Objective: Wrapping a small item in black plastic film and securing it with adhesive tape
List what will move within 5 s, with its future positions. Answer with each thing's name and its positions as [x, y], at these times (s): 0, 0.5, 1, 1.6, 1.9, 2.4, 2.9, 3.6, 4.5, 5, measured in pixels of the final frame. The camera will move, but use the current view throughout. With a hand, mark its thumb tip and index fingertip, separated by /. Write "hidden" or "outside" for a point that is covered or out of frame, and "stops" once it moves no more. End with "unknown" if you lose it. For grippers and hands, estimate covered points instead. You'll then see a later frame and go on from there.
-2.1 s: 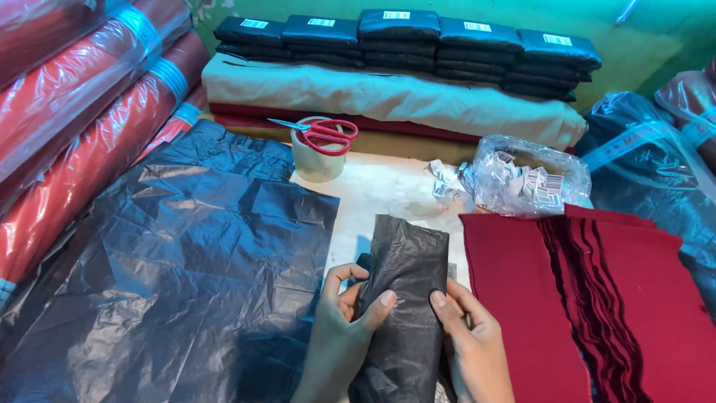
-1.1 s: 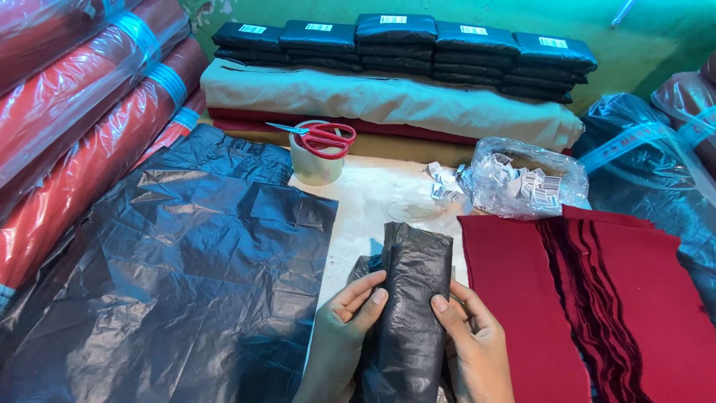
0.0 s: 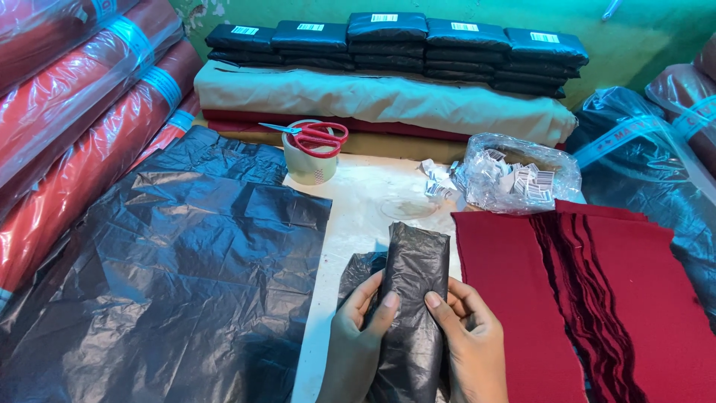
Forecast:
small black plastic-wrapped package: [413, 313] [417, 314] [421, 313] [423, 312] [423, 307] [423, 299] [423, 299] [426, 301] [399, 325] [391, 319]
left hand: [395, 294]/[385, 272] [398, 294]/[390, 276] [407, 310]/[416, 270] [388, 333]/[388, 280] [390, 326]/[389, 291] [389, 323]/[389, 297] [392, 327]/[392, 305] [386, 360]/[381, 327] [381, 367]/[377, 341] [370, 360]/[358, 331]
right hand: [431, 298]/[435, 278] [435, 298]/[440, 276] [440, 297]/[443, 277] [450, 292]/[447, 278] [453, 291]/[441, 277] [431, 310]/[432, 271] [429, 305]/[436, 264] [427, 300]/[444, 263] [409, 313]/[400, 303] [410, 313]/[418, 295]

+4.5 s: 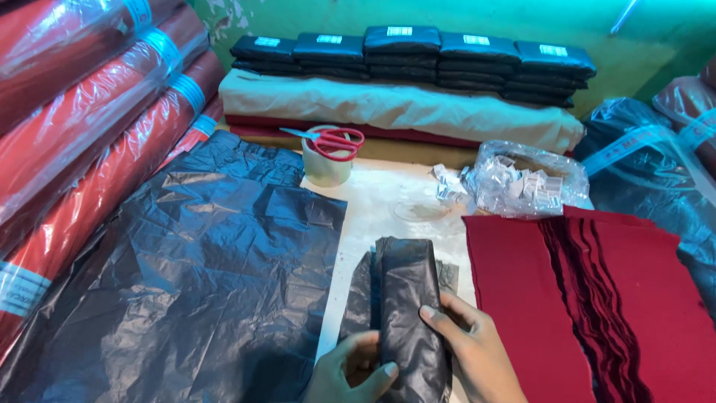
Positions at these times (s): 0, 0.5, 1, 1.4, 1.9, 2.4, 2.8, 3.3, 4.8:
left hand: [395, 360]/[390, 337] [384, 354]/[372, 328] [383, 354]/[373, 327] [386, 337]/[371, 316] [395, 286]/[381, 265] [394, 282]/[382, 263] [400, 283]/[393, 257] [401, 275]/[391, 259] [370, 310]/[372, 284]
right hand: [422, 309]/[413, 300] [423, 310]/[429, 294] [415, 317]/[430, 286] [416, 320]/[430, 291] [417, 320]/[433, 292] [414, 320]/[433, 292] [415, 320]/[434, 291] [414, 323]/[431, 294] [428, 329]/[438, 293]

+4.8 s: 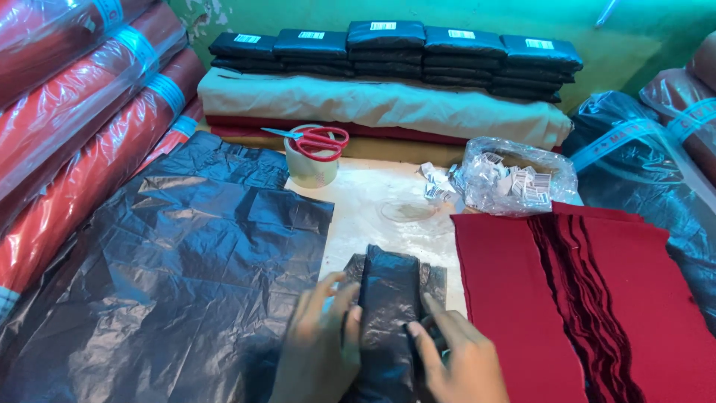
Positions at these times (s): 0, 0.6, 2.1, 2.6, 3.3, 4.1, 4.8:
left hand: [354, 312]/[356, 285] [336, 360]/[335, 305] [370, 345]/[359, 328] [381, 351]/[363, 316] [370, 352]/[362, 313] [346, 340]/[336, 317] [367, 274]/[359, 254]
right hand: [415, 329]/[426, 292] [425, 339]/[430, 298] [407, 366]/[405, 339] [403, 371]/[402, 337] [402, 367]/[402, 337] [413, 350]/[407, 320] [435, 314]/[431, 295]

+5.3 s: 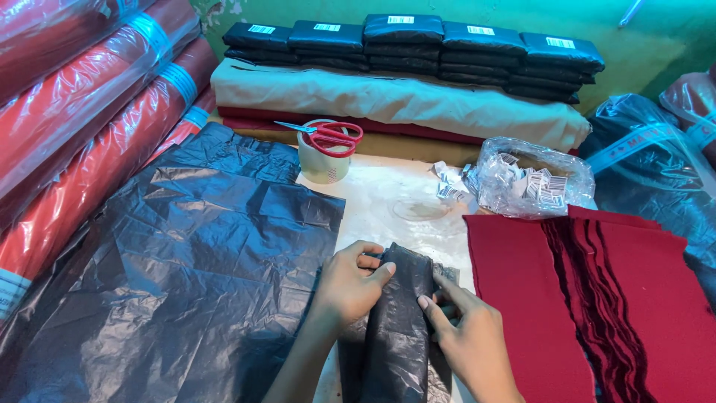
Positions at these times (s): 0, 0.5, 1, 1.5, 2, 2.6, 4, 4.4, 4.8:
small black plastic sheet: [445, 280] [445, 280] [445, 280] [442, 312] [442, 314] [434, 320] [403, 318] stops
left hand: [392, 266]/[384, 252] [388, 270]/[379, 262] [355, 306]/[344, 284] [359, 310]/[351, 285] [370, 314]/[365, 283] [382, 320]/[393, 300] [399, 346]/[404, 332] [393, 355]/[397, 331] [380, 349]/[382, 328]
right hand: [422, 304]/[434, 274] [420, 302]/[431, 276] [448, 318]/[463, 299] [436, 330]/[438, 293] [433, 326]/[432, 296] [410, 352]/[409, 331] [424, 361]/[418, 330] [412, 365]/[404, 325] [417, 350]/[411, 321]

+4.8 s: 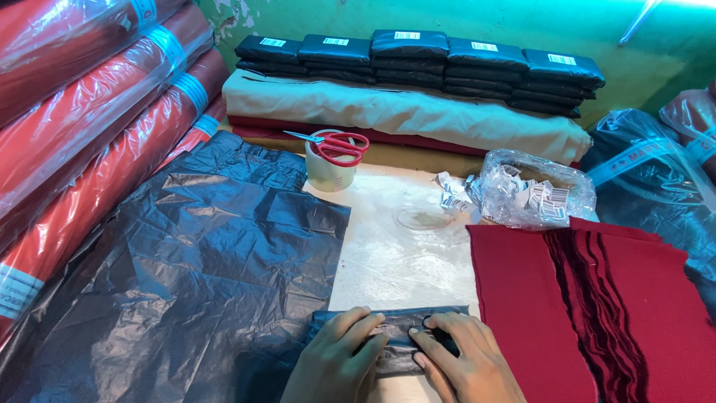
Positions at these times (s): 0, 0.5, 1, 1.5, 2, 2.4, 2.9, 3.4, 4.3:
small black plastic sheet: [401, 327] [400, 327] [400, 324] [398, 316] [415, 287] stops
red-handled scissors: [328, 143] [328, 143] [328, 143] [328, 143] [328, 143] [339, 141] [497, 267] [527, 319] [527, 319]
clear tape roll with red core: [331, 153] [331, 153] [331, 153] [331, 153] [331, 153] [323, 153] [383, 184] [441, 280] [402, 231]
left hand: [382, 356]/[384, 335] [386, 364]/[391, 347] [391, 375]/[391, 353] [371, 351]/[385, 347] [339, 233]/[346, 230] [321, 190]/[317, 151] [378, 214]/[364, 207] [442, 315]/[410, 324] [410, 268]/[390, 262]
right hand: [419, 358]/[413, 329] [420, 352]/[419, 332] [420, 353]/[421, 339] [418, 349]/[413, 337] [370, 192]/[369, 178] [355, 171]/[353, 159] [512, 309]/[510, 289] [508, 340]/[502, 310] [433, 251]/[434, 243]

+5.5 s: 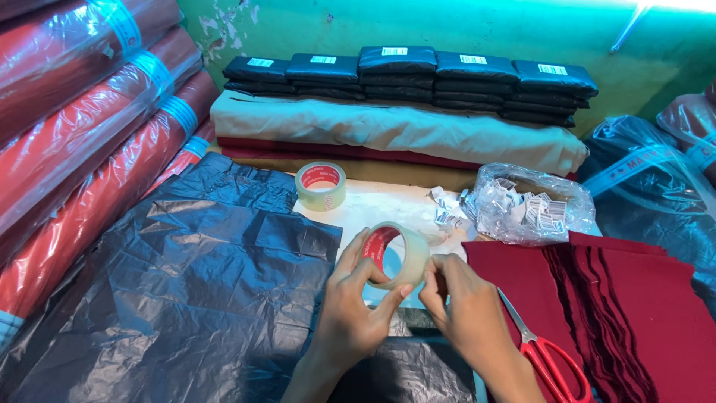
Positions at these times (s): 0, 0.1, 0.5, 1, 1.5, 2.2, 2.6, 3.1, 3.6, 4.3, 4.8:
clear tape roll with red core: [395, 256] [396, 254] [394, 255] [397, 258] [397, 256] [396, 256] [396, 256] [397, 251] [399, 255] [402, 286] [400, 287]
left hand: [406, 288]/[383, 290] [405, 286]/[383, 286] [405, 288]/[381, 288] [409, 289]/[384, 291] [410, 288]/[384, 290] [405, 283]/[382, 288] [407, 288]/[385, 290] [405, 282]/[381, 235] [407, 282]/[394, 283] [412, 294]/[385, 266] [402, 282]/[398, 263]
right hand: [424, 282]/[433, 278] [426, 283]/[432, 285] [428, 274]/[426, 260] [435, 275]/[435, 273] [434, 275]/[434, 265] [427, 288]/[430, 287] [427, 277]/[438, 286] [423, 275]/[419, 268] [417, 269]/[421, 262] [421, 263]/[417, 256] [419, 252]/[414, 247]

